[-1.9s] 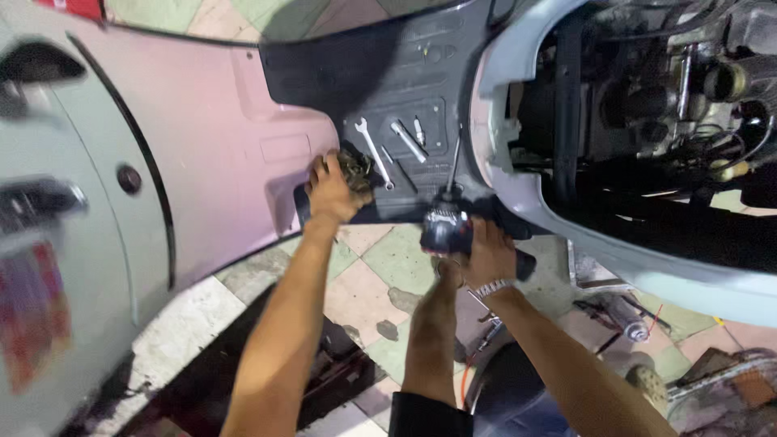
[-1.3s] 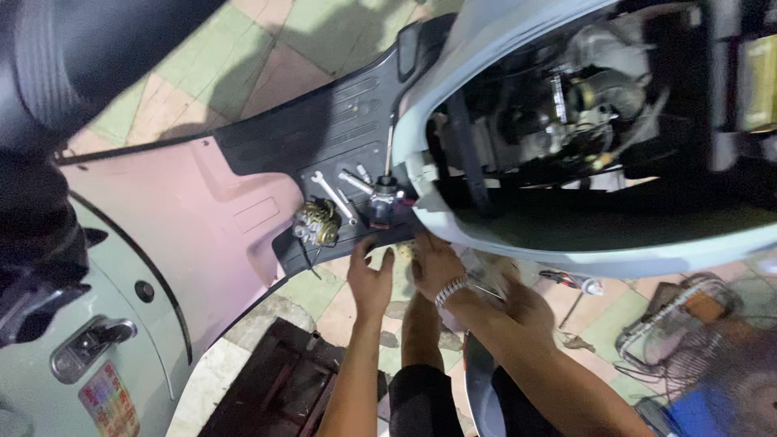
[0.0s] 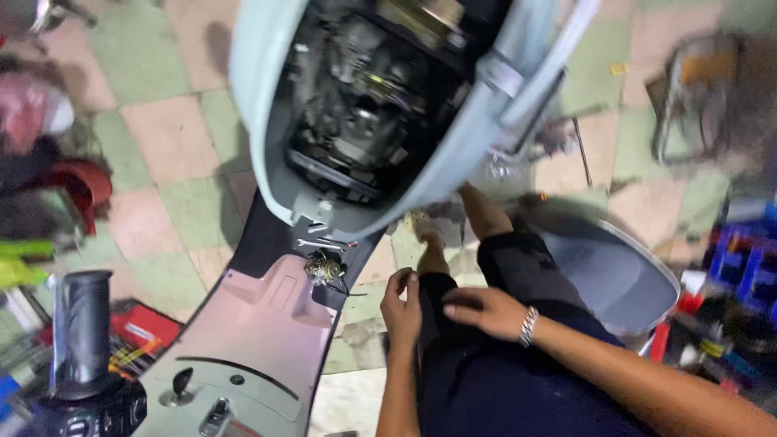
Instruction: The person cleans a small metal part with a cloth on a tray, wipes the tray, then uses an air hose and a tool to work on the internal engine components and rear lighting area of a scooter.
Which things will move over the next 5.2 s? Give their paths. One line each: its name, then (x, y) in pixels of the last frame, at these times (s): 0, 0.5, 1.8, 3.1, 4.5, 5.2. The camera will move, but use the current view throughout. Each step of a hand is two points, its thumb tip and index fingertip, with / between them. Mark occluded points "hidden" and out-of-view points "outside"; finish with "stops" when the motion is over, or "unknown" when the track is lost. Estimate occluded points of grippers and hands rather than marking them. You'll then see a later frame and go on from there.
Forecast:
orange and black screwdriver: hidden (551, 197) (551, 197) (497, 196) (656, 354) (590, 376)
orange air hose with blow gun: hidden (775, 276) hidden (523, 217) (664, 429) (643, 410)
left hand: (413, 276)/(410, 270) (465, 283)/(459, 274) (478, 209)/(480, 197) (487, 231)/(483, 229) (638, 389)/(631, 388) (591, 384)/(584, 374)
right hand: (450, 314)/(446, 300) (496, 319)/(496, 306) (464, 225)/(464, 224) (498, 224)/(500, 221) (563, 413)/(563, 409) outside

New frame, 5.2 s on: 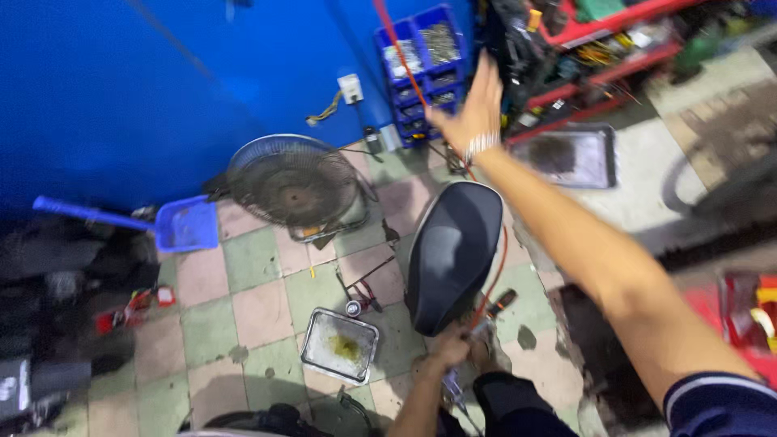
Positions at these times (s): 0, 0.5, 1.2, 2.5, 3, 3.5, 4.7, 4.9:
orange and black screwdriver: (492, 311) (479, 295) (475, 295) (466, 347) (422, 394) outside (355, 431) (350, 404)
orange air hose with blow gun: (492, 285) (485, 267) (530, 271) (391, 252) hidden hidden hidden hidden
left hand: (474, 340)/(476, 336) (470, 331)/(468, 327) (460, 343)/(458, 331) (443, 377)/(444, 364) (439, 414)/(437, 412) outside outside (388, 426)/(402, 427)

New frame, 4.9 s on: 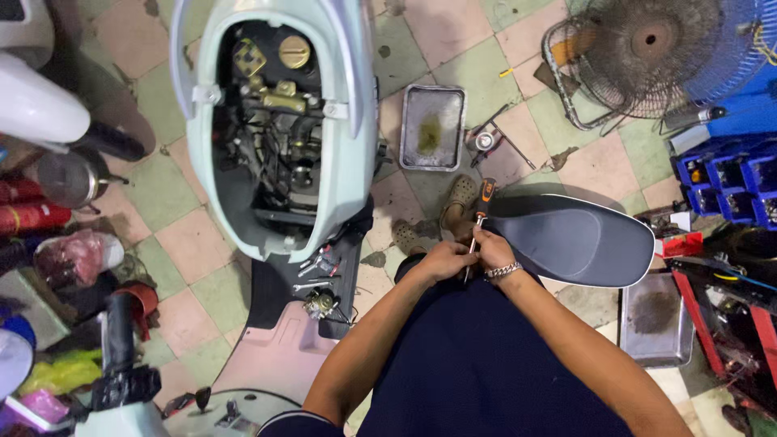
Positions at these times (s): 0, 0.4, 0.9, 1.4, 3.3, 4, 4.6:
metal tray: (432, 127) (432, 127) (426, 131) (421, 130) (505, 347) (506, 354) (492, 367)
orange and black screwdriver: (482, 209) (528, 161) (507, 134) (513, 130) hidden hidden hidden
left hand: (478, 256)/(471, 265) (438, 210)/(436, 212) (400, 179)/(400, 180) (385, 177)/(384, 178) (522, 338)/(528, 332) (535, 375)/(537, 371) (526, 373)/(520, 364)
right hand: (476, 226)/(464, 236) (514, 186)/(508, 191) (506, 154)/(508, 157) (467, 190)/(467, 191) (410, 362)/(405, 352) (428, 331)/(424, 322) (461, 373)/(462, 358)

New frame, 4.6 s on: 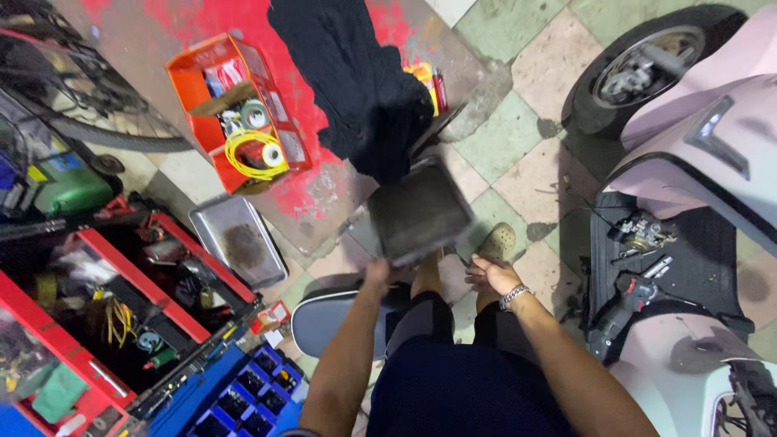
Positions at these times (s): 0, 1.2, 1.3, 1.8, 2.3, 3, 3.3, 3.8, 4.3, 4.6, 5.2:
metal tray: (413, 216) (492, 179) (466, 169) (380, 160) (365, 139) (365, 139) (355, 130) (350, 137) (350, 138) (352, 131) (340, 136)
black cloth: (358, 91) (335, 101) (375, 168) (366, 185) (363, 172) (348, 157) (328, 158) (348, 158) (345, 157) (324, 150) (351, 205)
yellow cigarette pack and lighter: (427, 89) (427, 89) (427, 89) (427, 89) (422, 81) outside stops
left hand: (393, 255)/(400, 256) (319, 141)/(305, 112) (358, 197)/(336, 152) (407, 197)/(381, 167) (403, 179)/(375, 151) (379, 129)/(337, 126) (342, 102)/(305, 99) (399, 117)/(387, 94) (392, 124)/(369, 98) (346, 101)/(312, 87) (346, 184)/(332, 205)
right hand: (478, 259)/(474, 260) (528, 271)/(524, 264) (496, 251)/(493, 244) (432, 229)/(431, 231) (438, 125)/(428, 84) (350, 56)/(353, 52) (356, 63)/(358, 61) (361, 65)/(364, 63) (361, 70)/(362, 66) stops

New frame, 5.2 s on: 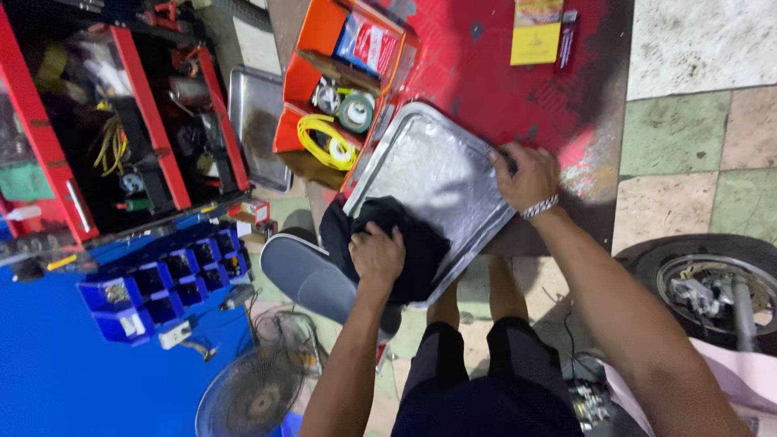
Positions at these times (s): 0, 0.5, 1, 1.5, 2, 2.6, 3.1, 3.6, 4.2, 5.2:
metal tray: (427, 194) (422, 194) (431, 198) (440, 185) (439, 204) (435, 206) (433, 177) (437, 180) (451, 206) (367, 295)
black cloth: (388, 249) (477, 274) (480, 199) (445, 238) (442, 254) (459, 245) (474, 205) (537, 157) (588, 141) (439, 158)
left hand: (398, 226)/(371, 231) (444, 248)/(453, 230) (346, 241)/(345, 237) (346, 236)/(354, 232) (352, 233)/(357, 229) (350, 230)/(357, 229) (370, 230)/(364, 231) (377, 224)/(368, 229) (375, 217)/(370, 218) (289, 307)/(286, 305)
right hand: (494, 153)/(502, 150) (522, 155)/(530, 132) (436, 215)/(437, 172) (364, 253)/(345, 224) (378, 272)/(387, 257) (393, 265)/(376, 250) (412, 272)/(398, 257) (490, 211)/(483, 202) (515, 224)/(532, 205) (468, 205)/(526, 188)

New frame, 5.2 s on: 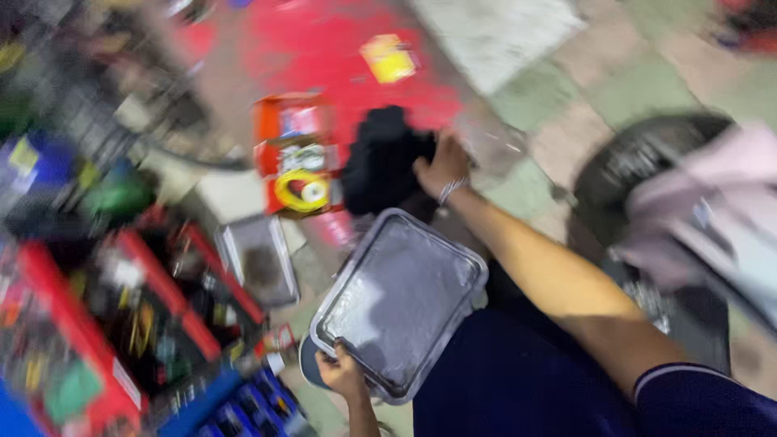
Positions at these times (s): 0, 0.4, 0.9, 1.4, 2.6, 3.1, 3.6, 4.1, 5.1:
metal carburetor: hidden (645, 305) (645, 305) (645, 305) (645, 305) (645, 305) (645, 305) (645, 305) (641, 346)
cordless impact driver: hidden (632, 379) (632, 379) (620, 350) (500, 325) stops
metal tray: (398, 303) (477, 300) (553, 374) (484, 389) (481, 381) (519, 394) (524, 388) (543, 340) (607, 308)
black cloth: (386, 160) (409, 152) (409, 152) (409, 152) hidden hidden hidden hidden hidden
bunch of wrench, socket and small tools: hidden (657, 332) (657, 332) (657, 332) (657, 332) (661, 327) (649, 324) (603, 363) (603, 363)
left hand: (339, 342)/(336, 345) (417, 269)/(406, 257) (559, 329)/(553, 302) (609, 368)/(592, 351) (555, 331)/(548, 321) (655, 343)/(655, 319) (633, 326)/(640, 314) (603, 360)/(618, 348) (620, 351)/(664, 338)
right hand: (416, 165)/(444, 134) (518, 332)/(538, 344) (534, 402)/(526, 399) (477, 415)/(468, 412) (464, 407)/(474, 408) (496, 410)/(519, 417) (507, 415)/(512, 418) (531, 374)/(531, 370) (583, 339)/(580, 337)

